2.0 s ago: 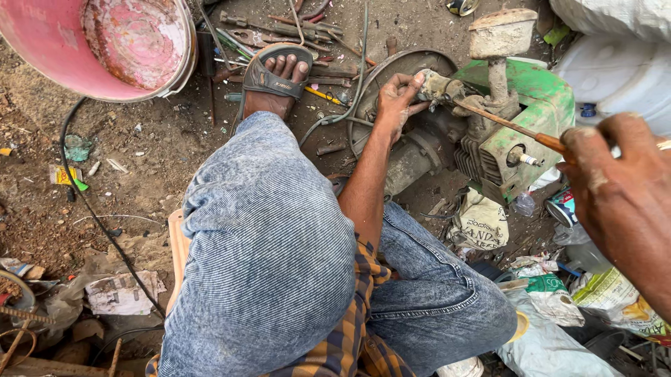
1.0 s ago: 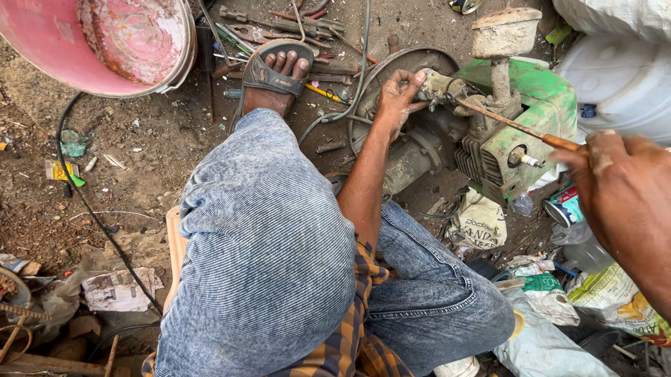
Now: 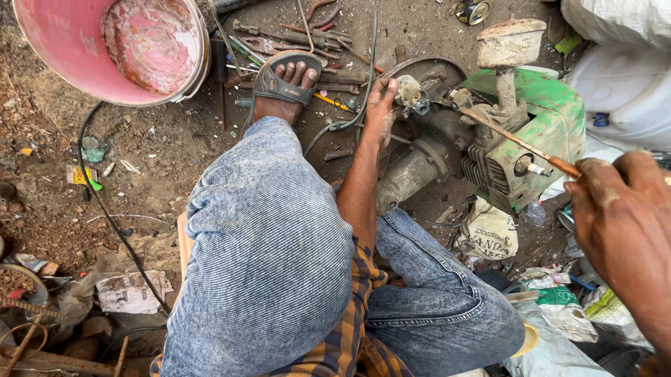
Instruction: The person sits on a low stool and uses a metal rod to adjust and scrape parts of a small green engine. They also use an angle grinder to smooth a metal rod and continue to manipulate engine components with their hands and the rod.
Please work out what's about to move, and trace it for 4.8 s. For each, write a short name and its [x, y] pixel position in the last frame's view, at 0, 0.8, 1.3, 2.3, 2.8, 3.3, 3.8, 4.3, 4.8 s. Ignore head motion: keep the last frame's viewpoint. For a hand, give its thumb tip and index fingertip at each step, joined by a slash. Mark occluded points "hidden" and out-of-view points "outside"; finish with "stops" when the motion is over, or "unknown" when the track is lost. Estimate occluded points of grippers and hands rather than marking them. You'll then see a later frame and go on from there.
long rusty screwdriver with amber handle: [521, 143] [588, 247] [640, 230] [581, 229] [581, 227] [574, 226] [603, 240] [602, 238] [626, 259]
grey metal carburetor body: [410, 95] [425, 66] [541, 175] [608, 269] [545, 248] [518, 238] [531, 227] [555, 217] [517, 270]
small cream plastic float: hidden hidden hidden [522, 238] [523, 240] [516, 236] [532, 247] [523, 253] [544, 269]
left hand: [392, 81]/[396, 85] [411, 44]/[434, 49] [570, 146]/[559, 143] [634, 277]/[642, 222] [595, 214]/[570, 215] [550, 199]/[540, 218] [558, 191]/[546, 206] [582, 193]/[561, 199] [547, 240]/[546, 234]
right hand: [573, 188]/[579, 171] [568, 258]/[579, 243] [544, 255]/[548, 248] [517, 253]/[517, 244] [524, 256]/[522, 243] [515, 252]/[517, 241] [529, 262]/[536, 259] [527, 262]/[534, 259] [550, 277]/[552, 272]

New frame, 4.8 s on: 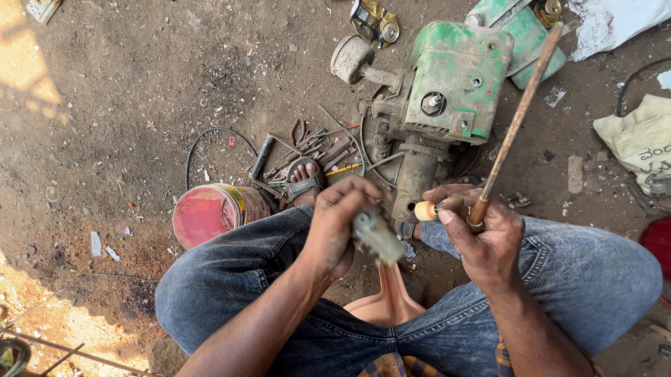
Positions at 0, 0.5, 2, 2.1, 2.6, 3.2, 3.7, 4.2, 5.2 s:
long rusty screwdriver with amber handle: [513, 128] [491, 128] [469, 152] [479, 149] outside [562, 199] [409, 173] [455, 144] [489, 133]
grey metal carburetor body: [375, 235] [400, 250] [409, 265] [411, 266] [312, 224] [406, 200] [409, 215] [429, 219] [425, 219]
small cream plastic float: [426, 210] [428, 218] [436, 213] [444, 211] [648, 243] hidden hidden hidden hidden
left hand: [370, 196]/[380, 189] [433, 238]/[429, 215] [424, 208]/[436, 236] [424, 208]/[439, 231] [284, 166]/[316, 190] [377, 169]/[405, 176] [355, 187]/[399, 196] [398, 194]/[422, 200] [416, 210]/[419, 179]
right hand: [445, 212]/[444, 206] [448, 216]/[441, 211] [438, 232]/[432, 196] [446, 227]/[441, 191] [650, 246]/[648, 246] outside [434, 235]/[436, 187] [455, 226]/[443, 182] [469, 216]/[461, 194]

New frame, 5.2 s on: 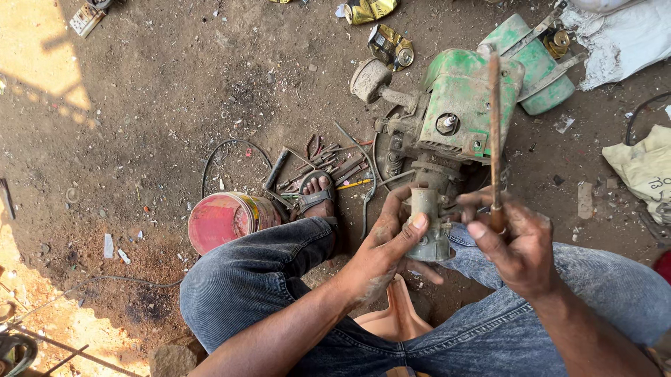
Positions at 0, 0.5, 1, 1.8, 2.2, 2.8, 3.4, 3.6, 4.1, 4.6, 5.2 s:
long rusty screwdriver with amber handle: [495, 145] [471, 171] [460, 171] [441, 155] [461, 151] [454, 150] [455, 157] [458, 162] [470, 152] [467, 146] [458, 153]
grey metal carburetor body: [428, 225] [427, 227] [427, 226] [417, 219] [415, 218] [420, 219] stops
left hand: [419, 215]/[424, 187] [413, 209]/[423, 187] [419, 215]/[419, 184] [403, 204]/[412, 181] [396, 200]/[417, 189] [406, 201]/[421, 190] [408, 206]/[418, 190] stops
right hand: [472, 225]/[465, 203] [452, 241]/[455, 222] [448, 243]/[451, 221] [440, 228]/[440, 213] [444, 225]/[445, 212] [445, 224]/[445, 210] [444, 232]/[445, 220] [446, 235]/[448, 213] [448, 236]/[450, 211] [446, 233]/[445, 213] [442, 229]/[442, 219]

